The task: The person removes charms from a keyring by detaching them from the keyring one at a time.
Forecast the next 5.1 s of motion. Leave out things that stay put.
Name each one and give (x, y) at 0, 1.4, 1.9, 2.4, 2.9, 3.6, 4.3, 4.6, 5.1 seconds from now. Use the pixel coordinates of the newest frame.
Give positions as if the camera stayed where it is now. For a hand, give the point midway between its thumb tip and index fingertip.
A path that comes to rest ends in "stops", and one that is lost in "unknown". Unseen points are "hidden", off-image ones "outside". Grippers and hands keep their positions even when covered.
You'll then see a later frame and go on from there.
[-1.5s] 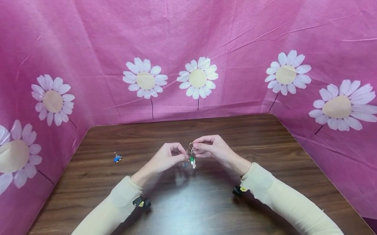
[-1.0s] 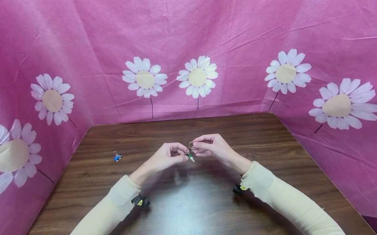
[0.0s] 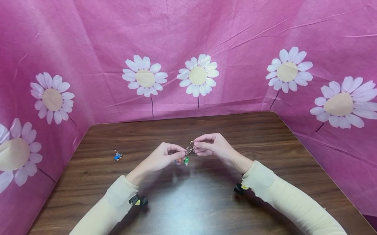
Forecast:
orange and pale blue charm: (178, 161) (176, 150) (177, 149) (177, 156) (177, 163) (179, 162) (181, 162) stops
right hand: (198, 145) (196, 147) (197, 148) (196, 148) (195, 150) stops

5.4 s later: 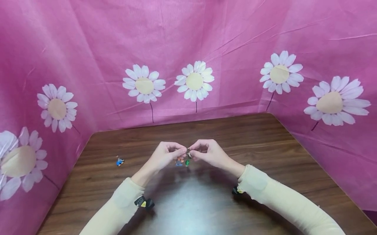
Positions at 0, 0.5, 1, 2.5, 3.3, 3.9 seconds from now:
left hand: (190, 152) (190, 152) (188, 149) (191, 158) (189, 160) (188, 156)

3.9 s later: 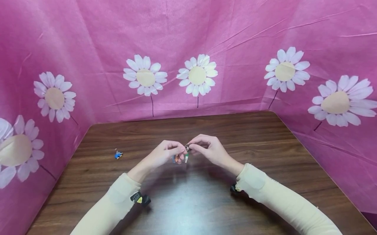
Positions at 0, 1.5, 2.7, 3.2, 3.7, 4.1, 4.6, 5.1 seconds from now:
metal keyring with green and white charm: (187, 152) (189, 159) (191, 159) (191, 162) (191, 163) (191, 165) (192, 167) (197, 162)
orange and pale blue charm: (178, 159) (177, 163) hidden hidden hidden hidden hidden (181, 166)
left hand: (189, 153) (190, 159) (186, 158) (188, 158) (189, 161) (189, 164) (193, 164) (187, 167)
right hand: (193, 147) (194, 155) (194, 153) (193, 155) (193, 155) (194, 159) (195, 162) (201, 156)

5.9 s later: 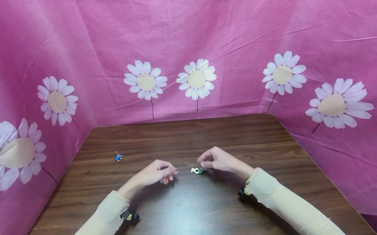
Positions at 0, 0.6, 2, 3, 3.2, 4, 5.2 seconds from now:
metal keyring with green and white charm: (199, 168) (200, 168) (204, 162) (205, 161) (204, 161) (196, 156) (190, 162)
orange and pale blue charm: (172, 173) (142, 168) (109, 164) stops
left hand: (178, 175) (152, 161) (111, 157) (109, 156) (116, 153) (200, 161) (196, 160)
right hand: (203, 165) (205, 161) (207, 153) (207, 154) (206, 153) (196, 150) (196, 154)

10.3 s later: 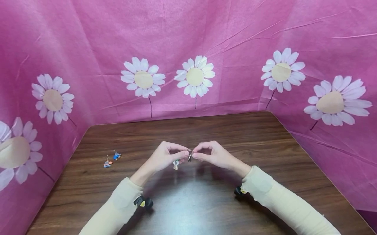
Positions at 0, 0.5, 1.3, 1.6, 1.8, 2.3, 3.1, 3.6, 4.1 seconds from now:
right hand: (196, 157) (197, 156) (194, 157) (193, 154) (192, 152) (194, 153) (193, 155) (193, 150) (191, 154)

